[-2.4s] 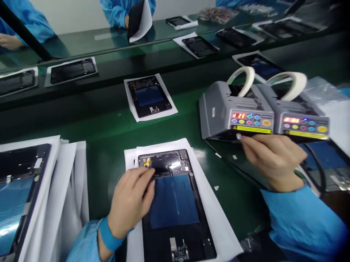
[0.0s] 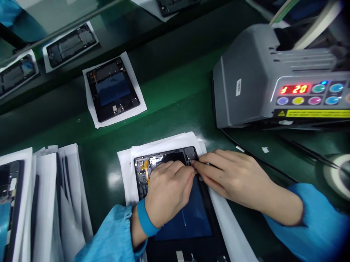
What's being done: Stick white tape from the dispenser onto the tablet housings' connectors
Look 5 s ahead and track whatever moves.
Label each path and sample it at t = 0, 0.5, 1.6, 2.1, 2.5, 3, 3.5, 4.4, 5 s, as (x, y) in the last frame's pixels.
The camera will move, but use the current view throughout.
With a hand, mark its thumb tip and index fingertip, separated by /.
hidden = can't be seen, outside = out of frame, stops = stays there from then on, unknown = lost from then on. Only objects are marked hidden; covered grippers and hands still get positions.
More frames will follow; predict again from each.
black tablet housing on white sheet: (113, 89) (113, 89) (113, 89) (113, 89) (113, 89) (113, 89) (113, 89) (50, 125) (62, 129)
long white tape strip: hidden hidden outside outside (245, 147) (142, 166) (139, 167) (128, 176) (118, 184)
left hand: (191, 171)/(191, 177) (188, 170)/(190, 175) (187, 169)/(187, 172) (176, 197)/(173, 182) (143, 199)/(143, 188) (149, 198)/(146, 173) (147, 197)/(144, 175) (150, 201)/(146, 181) (106, 198)/(126, 183)
right hand: (201, 168)/(194, 165) (201, 173)/(193, 166) (212, 194)/(201, 177) outside unknown

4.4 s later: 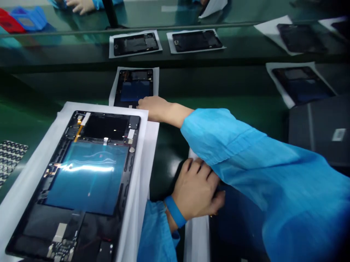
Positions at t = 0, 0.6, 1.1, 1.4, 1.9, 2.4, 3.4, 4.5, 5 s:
black tablet housing on white sheet: (135, 89) (191, 95) (250, 224) (257, 224) stops
short white tape piece: hidden hidden hidden outside outside (307, 185) hidden (311, 188) (304, 200)
left hand: (224, 194)/(219, 175) (218, 171)/(219, 166) (261, 221)/(238, 213) (237, 217)/(218, 195) (254, 225)/(246, 209) (293, 200)/(288, 201) (293, 193)/(296, 200) (294, 189)/(293, 191) (293, 188)/(284, 191)
right hand: (142, 114)/(140, 112) (239, 122)/(243, 125) outside outside outside (311, 186)/(302, 183) (320, 191)/(297, 181) (316, 193)/(295, 181) (303, 201)/(289, 185)

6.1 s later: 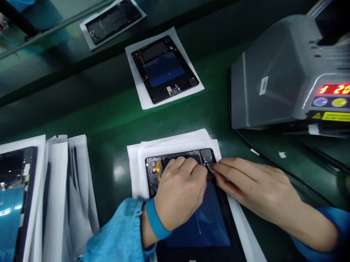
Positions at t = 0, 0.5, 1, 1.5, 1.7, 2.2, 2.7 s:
long white tape strip: outside outside outside (308, 194) (174, 182) (156, 169) (154, 170)
left hand: (205, 172)/(203, 179) (203, 172)/(201, 181) (202, 169)/(203, 174) (163, 192)/(160, 180) (157, 192)/(154, 171) (158, 192)/(158, 172) (155, 191)/(155, 175)
right hand: (218, 170)/(215, 169) (217, 171)/(210, 169) outside (319, 200)/(311, 194) (181, 182)/(174, 178) (162, 167)/(158, 165) (158, 169)/(158, 167)

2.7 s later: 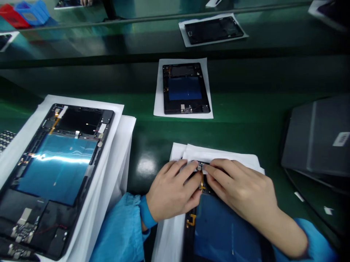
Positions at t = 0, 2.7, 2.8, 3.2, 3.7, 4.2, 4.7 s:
short white tape piece: hidden hidden outside (281, 199) (285, 200) (282, 199) (292, 201)
left hand: (199, 189)/(201, 175) (214, 236)/(204, 247) (227, 237)/(216, 242) (260, 210)/(252, 211) (268, 196)/(260, 199) (270, 199)/(264, 202) (276, 200)/(271, 202)

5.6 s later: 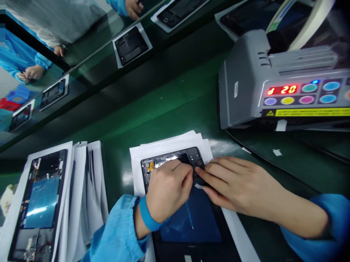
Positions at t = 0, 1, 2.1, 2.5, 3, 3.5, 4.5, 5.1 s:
short white tape piece: (199, 186) (201, 164) (200, 164) (198, 165) (194, 162) (198, 165) stops
long white tape strip: outside outside outside outside outside (250, 188) (139, 165) (145, 168)
left hand: (190, 170)/(193, 176) (190, 171)/(191, 179) (190, 170)/(190, 177) (187, 178)/(198, 164) (176, 176)/(194, 162) (179, 185)/(190, 169) (150, 188)/(151, 170) (151, 190)/(152, 173)
right hand: (205, 182)/(199, 171) (203, 166)/(199, 163) (205, 167)/(199, 167) (243, 184)/(232, 174) outside (263, 195)/(252, 191) (147, 163)/(144, 159) (152, 169)/(148, 166)

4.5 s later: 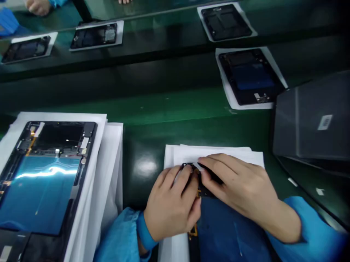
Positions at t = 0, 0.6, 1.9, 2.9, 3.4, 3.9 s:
black tablet housing on white sheet: (252, 77) (252, 77) (252, 77) (262, 150) (252, 242) (243, 229)
left hand: (199, 198)/(199, 175) (199, 200)/(198, 178) (185, 196)/(180, 171) (204, 191)/(208, 168) unknown
right hand: (205, 166)/(200, 160) (204, 173)/(200, 169) (271, 162)/(269, 140) (314, 219)/(287, 212) outside outside

